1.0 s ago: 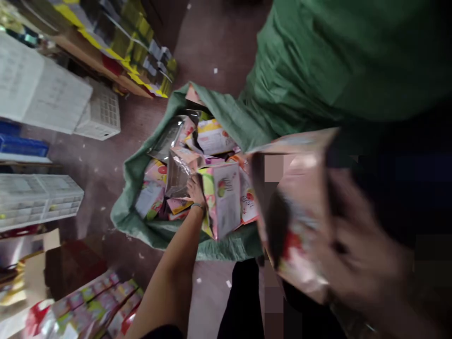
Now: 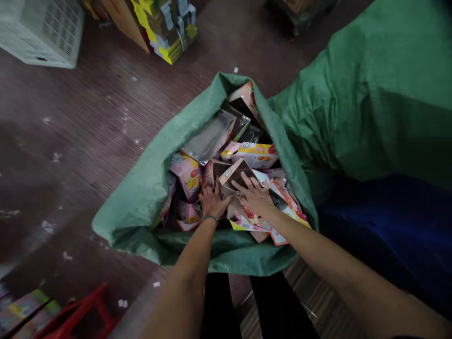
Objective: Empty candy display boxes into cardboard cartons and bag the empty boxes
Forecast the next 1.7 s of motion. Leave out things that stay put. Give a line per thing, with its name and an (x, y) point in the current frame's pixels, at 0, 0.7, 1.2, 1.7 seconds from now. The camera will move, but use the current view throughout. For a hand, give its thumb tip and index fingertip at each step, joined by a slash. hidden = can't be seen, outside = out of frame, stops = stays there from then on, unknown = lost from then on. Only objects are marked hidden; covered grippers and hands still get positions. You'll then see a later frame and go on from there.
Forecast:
empty peach-pink candy display box: (242, 186) (241, 178) (262, 164) (246, 164)
left hand: (233, 193)/(215, 178) (218, 184)/(206, 177) (250, 183)/(221, 181) (237, 181)/(204, 173)
right hand: (240, 195)/(233, 181) (240, 187)/(232, 170) (269, 189)/(267, 168) (247, 189)/(245, 163)

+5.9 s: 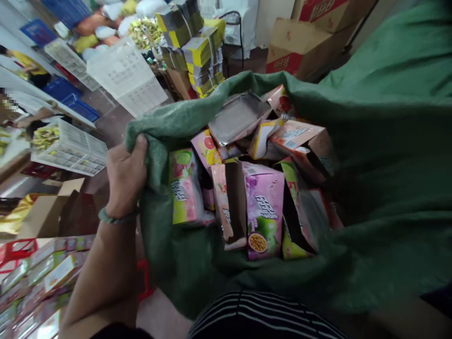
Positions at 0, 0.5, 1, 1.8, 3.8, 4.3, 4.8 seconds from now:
green woven sack of empty boxes: (247, 193) (249, 206) (258, 207) (239, 194) (236, 192) (237, 196) (242, 187)

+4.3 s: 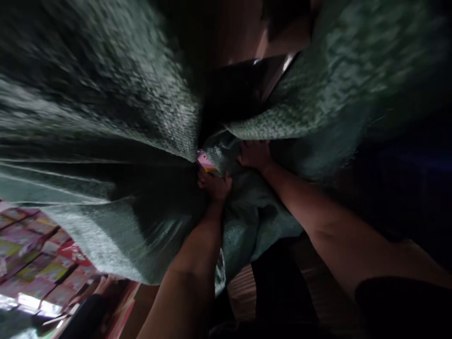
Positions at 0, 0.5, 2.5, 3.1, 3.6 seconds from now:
green woven sack of empty boxes: (198, 141) (201, 160) (206, 167) (196, 204) (208, 167)
left hand: (225, 174)/(213, 172) (218, 256)/(223, 226) (204, 187)/(198, 172) (25, 104)/outside (115, 52)/(66, 50)
right hand: (236, 155)/(234, 139) (232, 251)/(244, 209) unknown

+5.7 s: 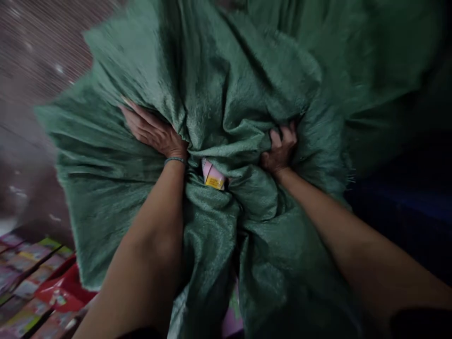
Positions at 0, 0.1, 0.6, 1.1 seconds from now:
green woven sack of empty boxes: (205, 169) (216, 190) (225, 210) (229, 170)
left hand: (167, 121)/(138, 117) (170, 117)/(127, 103) (173, 203)/(137, 199) (189, 189)/(162, 185)
right hand: (253, 150)/(262, 135) (258, 151)/(263, 135) (229, 220)/(237, 196) (226, 202)/(228, 197)

